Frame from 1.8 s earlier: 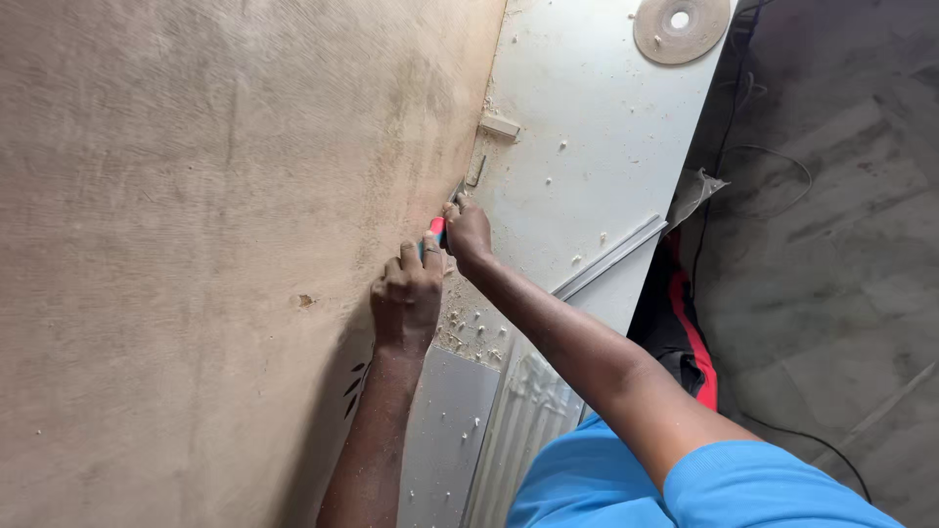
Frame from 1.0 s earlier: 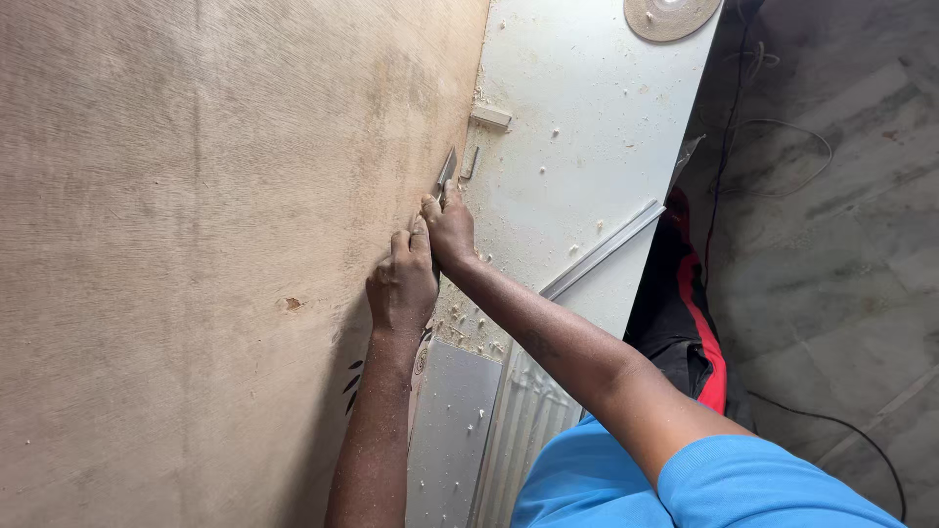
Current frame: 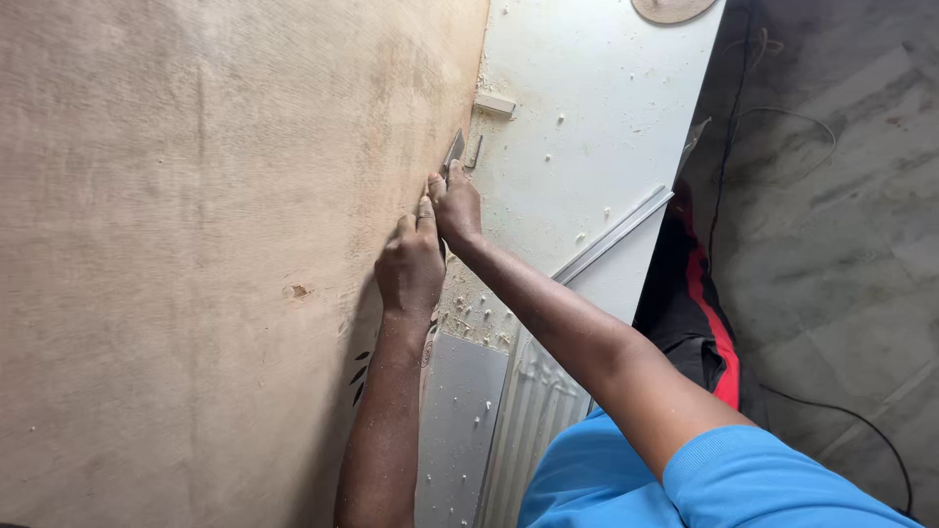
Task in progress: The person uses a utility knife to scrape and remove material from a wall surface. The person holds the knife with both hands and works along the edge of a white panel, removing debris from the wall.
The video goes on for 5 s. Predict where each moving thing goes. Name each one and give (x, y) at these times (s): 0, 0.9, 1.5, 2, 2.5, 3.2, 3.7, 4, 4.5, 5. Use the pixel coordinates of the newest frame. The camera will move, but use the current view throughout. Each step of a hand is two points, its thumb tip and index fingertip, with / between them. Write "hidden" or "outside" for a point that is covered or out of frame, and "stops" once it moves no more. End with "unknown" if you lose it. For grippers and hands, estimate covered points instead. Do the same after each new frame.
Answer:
chisel with red and blue handle: (446, 170) (442, 161) (439, 166) (449, 159) (444, 153) (446, 158) (447, 164) (442, 176) (447, 143) (447, 143)
left hand: (424, 227)/(419, 202) (429, 224)/(420, 193) (425, 221)/(417, 199) (433, 213)/(426, 190) (424, 209)/(417, 182) (422, 221)/(419, 193) (427, 219)/(424, 188) (426, 234)/(422, 202) (434, 198)/(429, 178) (436, 203)/(428, 172)
right hand: (435, 180)/(441, 186) (432, 171)/(444, 166) (425, 167)/(442, 162) (438, 166)/(445, 168) (430, 156)/(435, 161) (432, 166)/(444, 172) (433, 172)/(457, 154) (432, 190)/(455, 166) (434, 153)/(459, 127) (432, 151)/(453, 122)

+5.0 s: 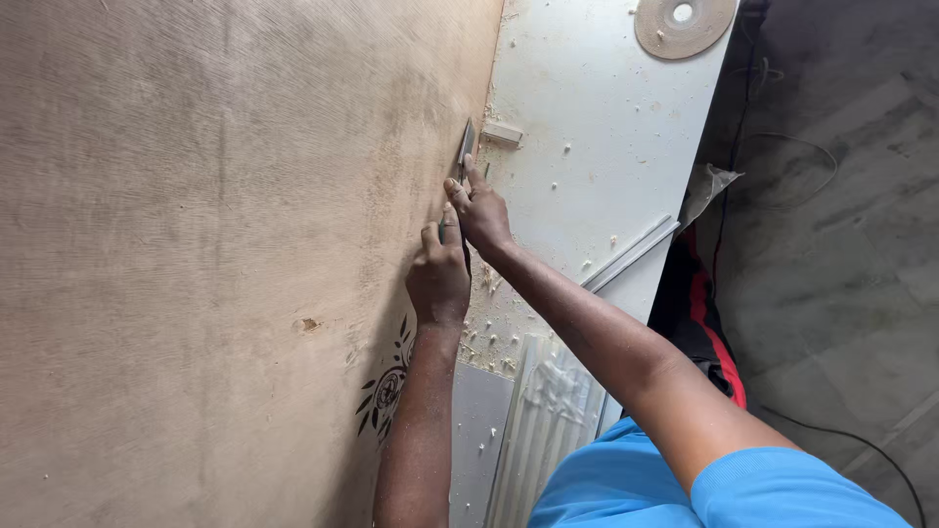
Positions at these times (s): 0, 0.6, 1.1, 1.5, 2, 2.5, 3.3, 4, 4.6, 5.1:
chisel with red and blue handle: (459, 173) (447, 342) (459, 363) (443, 324) stops
left hand: (448, 234)/(441, 203) (449, 390)/(429, 363) (464, 412)/(435, 385) (442, 373)/(424, 345) (436, 367)/(422, 343) stops
right hand: (445, 180)/(465, 151) (433, 350)/(444, 345) (444, 374)/(458, 366) (430, 330)/(452, 301) (428, 326)/(452, 296) stops

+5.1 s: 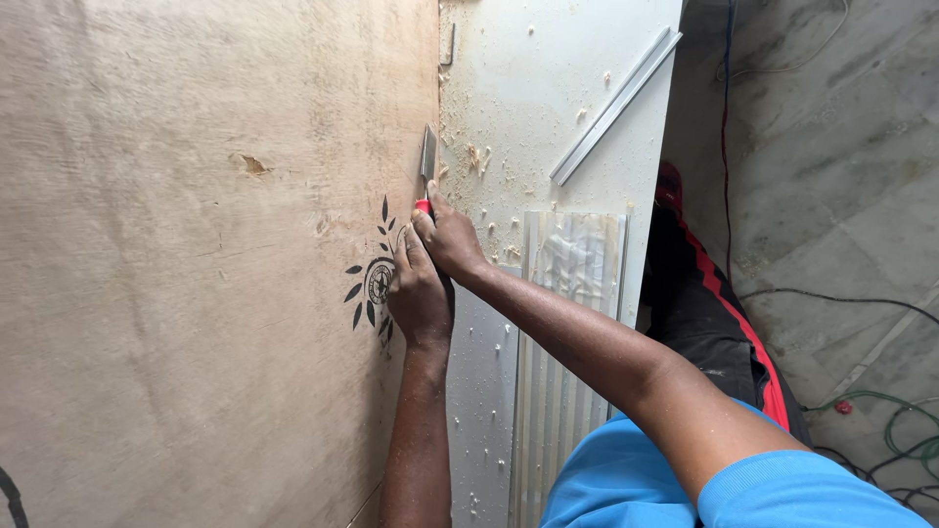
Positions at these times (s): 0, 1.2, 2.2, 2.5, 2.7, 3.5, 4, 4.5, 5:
chisel with red and blue handle: (423, 205) (425, 195) (422, 202) (423, 192) (421, 195) (420, 182) (421, 193) (421, 177) (426, 216)
left hand: (422, 251)/(404, 225) (423, 242)/(406, 216) (421, 250)/(405, 224) (418, 242)/(405, 215) (420, 240)/(403, 218) (415, 231)/(400, 208) (419, 238)/(404, 215) (419, 221)/(403, 200) (420, 263)/(405, 238)
right hand: (415, 213)/(435, 182) (417, 204)/(436, 171) (418, 212)/(433, 180) (414, 199)/(434, 166) (417, 206)/(434, 176) (414, 191)/(435, 162) (413, 199)/(430, 167) (418, 189)/(436, 161) (418, 228)/(442, 196)

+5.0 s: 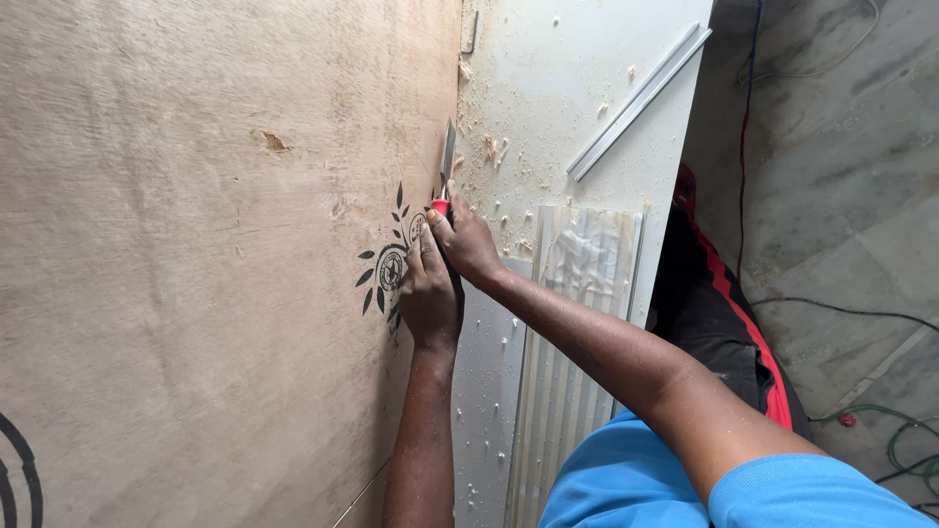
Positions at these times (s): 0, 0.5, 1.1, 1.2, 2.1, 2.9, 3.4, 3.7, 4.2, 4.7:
chisel with red and blue handle: (440, 205) (435, 255) (439, 257) stops
left hand: (432, 252)/(419, 226) (434, 304)/(416, 280) (444, 299)/(424, 278) (444, 301)/(423, 278) (450, 294)/(429, 276) (451, 296)/(431, 277) (450, 290)/(431, 272) (450, 294)/(434, 275) (434, 307)/(427, 284) (432, 308)/(425, 284)
right hand: (432, 217)/(457, 186) (426, 267)/(449, 234) (431, 262)/(452, 227) (432, 264)/(453, 230) (434, 261)/(453, 221) (436, 260)/(455, 220) (438, 256)/(454, 219) (438, 258)/(453, 226) (435, 261)/(453, 221) (435, 259)/(453, 218)

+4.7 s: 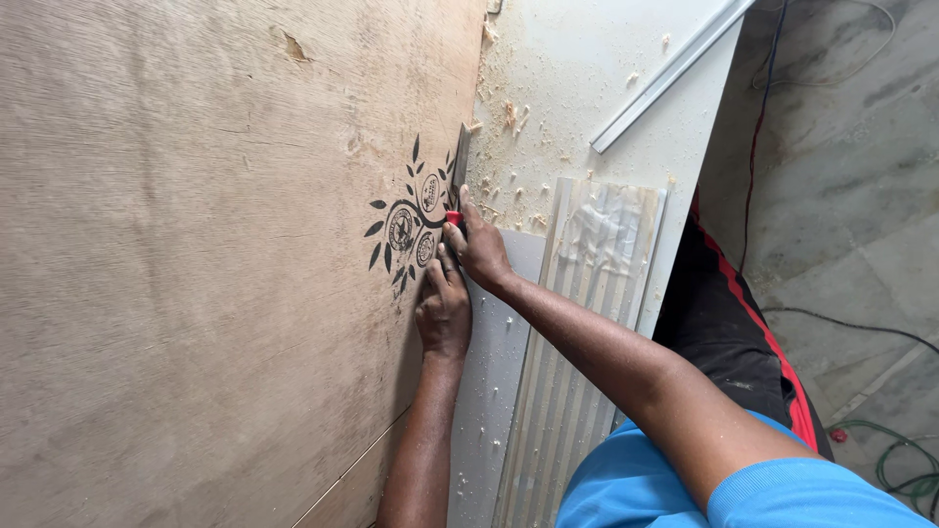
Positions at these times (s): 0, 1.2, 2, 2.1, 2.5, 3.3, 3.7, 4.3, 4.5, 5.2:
chisel with red and blue handle: (453, 217) (456, 207) (458, 200) (459, 183) (463, 197) (461, 189) (462, 198) (459, 201) (461, 207) (463, 199)
left hand: (441, 276)/(435, 249) (448, 262)/(442, 240) (453, 253)/(447, 227) (449, 241)/(443, 218) (455, 249)/(448, 228) (451, 249)/(445, 221) (471, 247)/(443, 218) stops
right hand: (446, 227)/(468, 185) (451, 216)/(470, 176) (450, 210)/(470, 166) (456, 195)/(476, 156) (456, 207)/(477, 164) (455, 198)/(475, 159) (456, 211)/(473, 168) stops

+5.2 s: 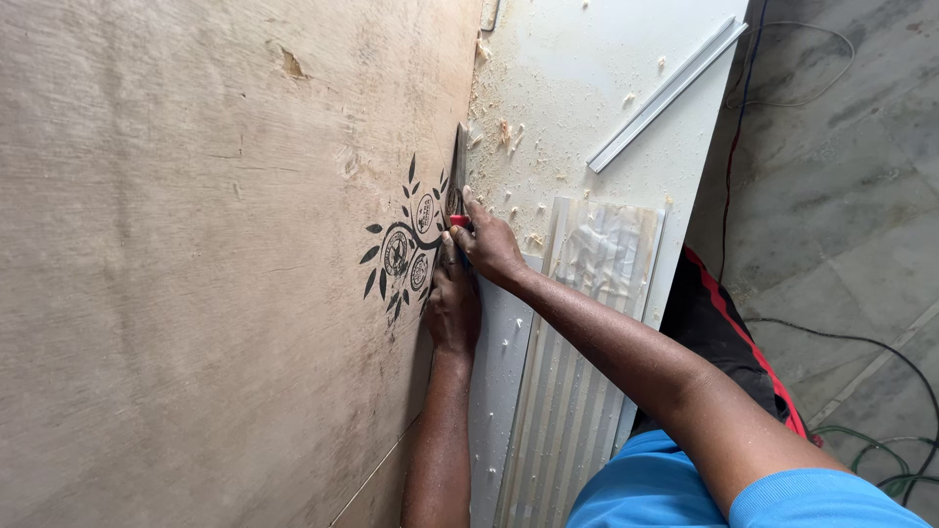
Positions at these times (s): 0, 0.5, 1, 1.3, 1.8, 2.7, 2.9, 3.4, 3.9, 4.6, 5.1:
chisel with red and blue handle: (459, 220) (458, 226) (458, 219) (454, 219) (453, 217) (452, 213) (448, 209) (455, 179) (451, 208) stops
left hand: (467, 270)/(443, 241) (468, 273)/(445, 243) (464, 268)/(443, 241) (457, 291)/(430, 269) (457, 282)/(432, 269) (456, 280)/(433, 267) (452, 276)/(429, 265) (453, 245)/(431, 235) (456, 274)/(433, 266) (448, 279)/(434, 268) (445, 282)/(433, 268)
right hand: (456, 231)/(470, 189) (454, 238)/(466, 197) (455, 228)/(466, 190) (449, 229)/(466, 188) (446, 226)/(464, 183) (446, 219)/(464, 183) (447, 218)/(465, 180) (452, 185)/(466, 156) (443, 212)/(461, 173) (447, 219)/(465, 183) (446, 218)/(467, 182)

